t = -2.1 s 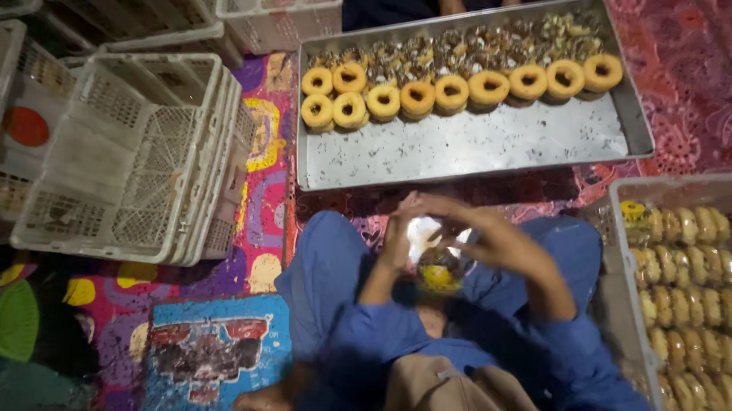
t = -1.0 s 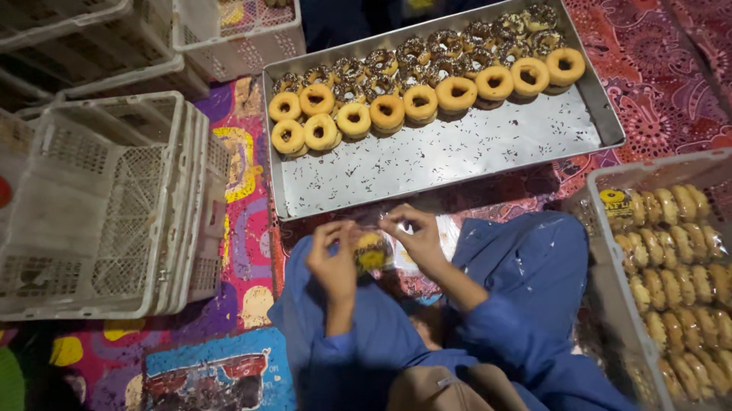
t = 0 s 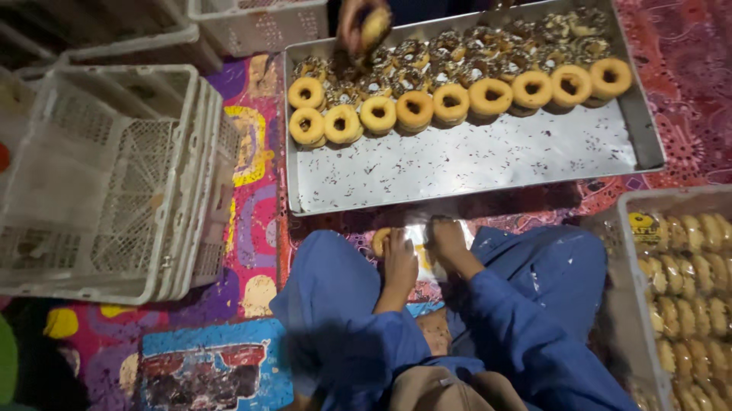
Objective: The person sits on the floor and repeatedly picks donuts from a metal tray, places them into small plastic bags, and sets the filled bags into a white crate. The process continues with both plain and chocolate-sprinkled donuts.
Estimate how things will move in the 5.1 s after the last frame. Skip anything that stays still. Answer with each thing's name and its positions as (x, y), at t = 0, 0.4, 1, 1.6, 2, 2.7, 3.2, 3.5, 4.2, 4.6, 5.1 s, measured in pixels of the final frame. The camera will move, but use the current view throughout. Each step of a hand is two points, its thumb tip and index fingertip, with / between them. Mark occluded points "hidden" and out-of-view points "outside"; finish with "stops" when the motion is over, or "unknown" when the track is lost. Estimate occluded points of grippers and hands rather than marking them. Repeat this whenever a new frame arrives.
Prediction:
chocolate-sprinkled donut: (342, 123) (342, 123) (342, 123) (352, 128) (446, 253) (413, 232) (480, 312) (487, 272) (382, 253) (363, 271) (380, 236)
clear plastic bag with yellow label: hidden (436, 248) (347, 238) (295, 245) (387, 227) (402, 239) (486, 332) (513, 296) (381, 255) (362, 273) (379, 237)
left hand: (415, 250)/(411, 236) (428, 237)/(413, 223) (330, 228)/(332, 219) (285, 249)/(294, 235) (364, 219)/(373, 199) (413, 229)/(407, 184) (460, 248)/(462, 242) (469, 284)/(468, 278) (368, 209)/(365, 214) (357, 273)/(353, 281) (399, 243)/(390, 223)
right hand: (420, 241)/(428, 224) (438, 229)/(440, 227) (385, 268)/(376, 238) (357, 153)/(356, 111) (436, 279)/(484, 208) (425, 258)/(473, 201) (490, 264)/(483, 218) (482, 281)/(483, 266) (411, 224)/(410, 211) (401, 265)/(399, 271) (425, 246)/(438, 237)

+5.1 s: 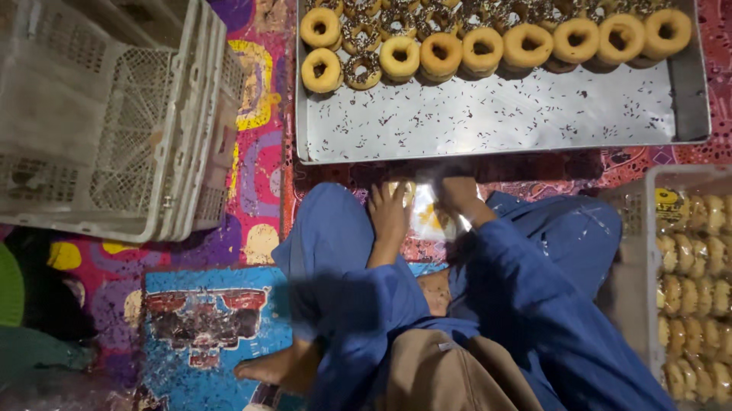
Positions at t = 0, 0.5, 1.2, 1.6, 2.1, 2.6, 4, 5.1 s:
donut in clear bag with yellow label: (399, 193) (409, 200) (657, 256) (677, 257) stops
chocolate-sprinkled donut: (390, 192) (411, 200) (669, 262) (682, 260) (700, 257) stops
clear plastic bag with yellow label: (390, 192) (411, 201) (659, 257) (673, 256) (692, 255) stops
chocolate-sprinkled donut: (400, 56) (400, 56) (400, 56) (400, 56) (400, 56) (400, 56) (455, 222) (423, 204)
clear plastic bag with yellow label: hidden hidden hidden hidden (439, 210) (435, 208) (405, 178) (389, 199)
left hand: (407, 201)/(399, 179) (417, 211)/(401, 184) (450, 217)/(455, 200) (328, 228)/(335, 220) (383, 241)/(391, 237) (448, 210)/(430, 196) (374, 176)/(393, 151) (411, 219)/(402, 150)
right hand: (433, 207)/(446, 198) (449, 229)/(453, 198) (651, 243)/(696, 246) (654, 242)/(663, 246) (434, 204)/(445, 193) (445, 206)/(445, 202) (458, 245)/(531, 187) (429, 218)/(503, 156)

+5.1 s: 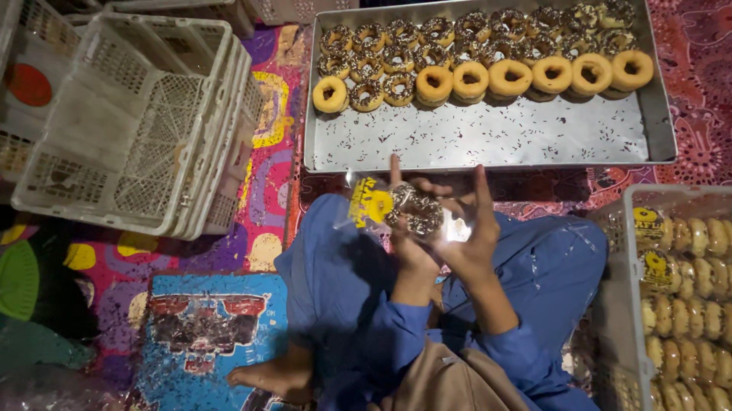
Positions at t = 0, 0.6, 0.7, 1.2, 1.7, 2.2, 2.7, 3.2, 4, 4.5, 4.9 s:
chocolate-sprinkled donut: (414, 212) (408, 210) (430, 215) (465, 221) (405, 244) (371, 254) (393, 211) (391, 210) stops
clear plastic bag with yellow label: (383, 205) (395, 204) (426, 212) (466, 220) (405, 240) (371, 255) (393, 211) (390, 210) stops
clear plastic bag with yellow label: hidden hidden hidden hidden hidden hidden (426, 230) (431, 233) (433, 224) (403, 194) (342, 206)
left hand: (401, 222)/(397, 163) (414, 206)/(413, 175) (423, 208)/(415, 182) (462, 250)/(464, 240) (389, 197)/(388, 195) (356, 257)/(354, 266) (404, 207)/(399, 192) (412, 210)/(401, 185) (432, 195)/(422, 191) (401, 194)/(391, 183) (320, 201)/(326, 195)
right hand: (419, 225)/(485, 168) (446, 236)/(496, 183) (456, 230)/(510, 183) (481, 249)/(477, 229) (483, 245)/(478, 221) (392, 261)/(390, 269) (432, 226)/(438, 218) (436, 211)/(442, 204) (437, 217)/(429, 211) (413, 264)/(415, 227) (431, 91)/(446, 64)

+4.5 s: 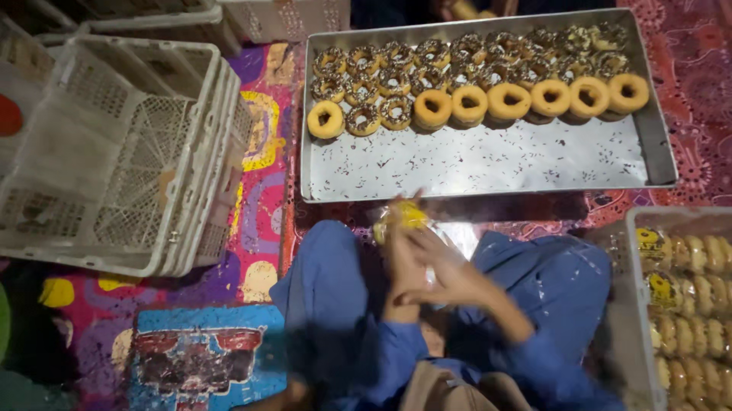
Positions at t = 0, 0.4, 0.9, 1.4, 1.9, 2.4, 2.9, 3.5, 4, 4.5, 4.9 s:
chocolate-sprinkled donut: (432, 106) (431, 104) (464, 254) (468, 232) (480, 222) (453, 237) (436, 246) (465, 300) (476, 267) (390, 246) (376, 272)
clear plastic bag with yellow label: (403, 219) (338, 231) (401, 217) (412, 211) (402, 204) (406, 217) (418, 225) (462, 295) (471, 263) (389, 241) (376, 272)
left hand: (401, 220)/(390, 208) (315, 227)/(321, 220) (372, 210)/(391, 196) (396, 206)/(396, 181) (376, 206)/(374, 184) (401, 211)/(375, 180) (414, 218)/(424, 187) (466, 248)/(462, 225) (466, 281)/(473, 265) (376, 210)/(375, 212) (359, 266)/(354, 269)
right hand: (415, 292)/(416, 252) (426, 111)/(439, 84) (463, 275)/(538, 217) (460, 241)/(549, 206) (469, 234)/(564, 204) (441, 249)/(519, 204) (448, 259)/(499, 206) (479, 280)/(475, 224) (481, 272)/(489, 265) (411, 218)/(408, 214) (395, 284)/(396, 272)

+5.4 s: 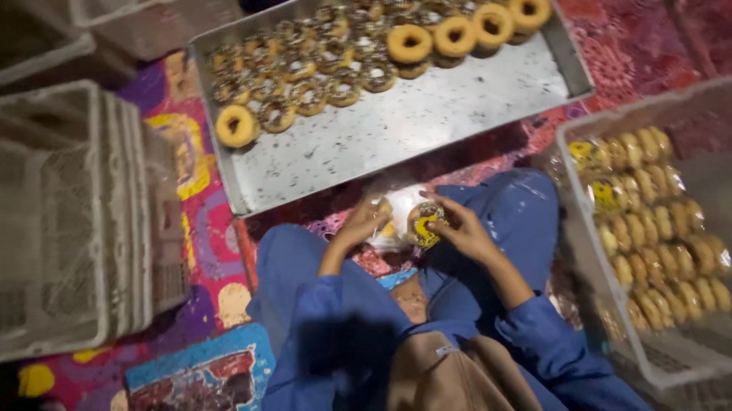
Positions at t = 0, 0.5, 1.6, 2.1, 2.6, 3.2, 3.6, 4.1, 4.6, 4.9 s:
chocolate-sprinkled donut: (383, 217) (584, 258) (648, 230) stops
clear plastic bag with yellow label: (383, 217) (585, 258) (646, 232) stops
chocolate-sprinkled donut: (427, 223) (592, 269) (626, 241) stops
clear plastic bag with yellow label: (427, 225) (594, 272) (626, 242) stops
chocolate-sprinkled donut: (409, 42) (409, 42) (409, 42) (409, 42) (409, 42) (408, 35) (419, 170) (379, 209) (389, 218) (431, 274)
clear plastic bag with yellow label: hidden hidden (393, 218) (397, 218) (420, 205) (299, 243) (330, 187) (367, 199) (383, 212) (432, 268)
left hand: (394, 214)/(390, 192) (540, 280)/(545, 254) (298, 265)/(309, 255) (387, 201)/(357, 198) (432, 231)/(392, 197) (269, 246)/(276, 239) (306, 192)/(318, 185) (347, 196)/(343, 164) (371, 209)/(363, 181) (411, 231)/(404, 219)
right hand: (430, 224)/(431, 194) (561, 279)/(606, 235) (382, 195)/(390, 195) (386, 195)/(388, 191) (426, 220)/(435, 174) (394, 40)/(387, 22) (431, 195)/(467, 122) (394, 230)/(420, 168) (413, 223)/(436, 177) (444, 226)/(437, 180)

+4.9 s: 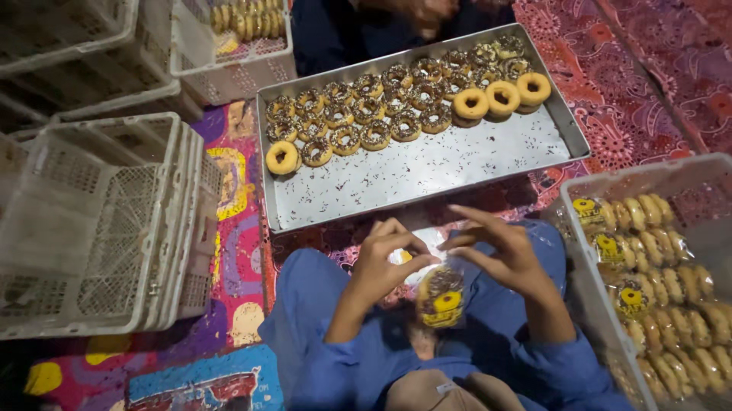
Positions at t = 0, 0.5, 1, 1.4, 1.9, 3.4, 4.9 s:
chocolate-sprinkled donut: (440, 296) (409, 270) (352, 280) (342, 301) (367, 250) hidden hidden
clear plastic bag with yellow label: (441, 296) (409, 270) (352, 277) (342, 303) (367, 251) hidden hidden
chocolate-sprinkled donut: (502, 97) (502, 97) (502, 97) (502, 97) (502, 97) (439, 198) (430, 170)
clear plastic bag with yellow label: hidden hidden hidden hidden (412, 264) (370, 240) (353, 254)
left hand: (424, 261)/(419, 251) (400, 288)/(396, 279) (328, 264)/(327, 265) (330, 311)/(328, 317) (374, 240)/(356, 230) (338, 235)/(354, 227) (321, 255)/(336, 243)
right hand: (454, 257)/(449, 215) (421, 293)/(413, 286) (364, 255)/(363, 256) (383, 298)/(385, 295) (399, 237)/(403, 238) (448, 221)/(454, 185) (441, 184)/(438, 150)

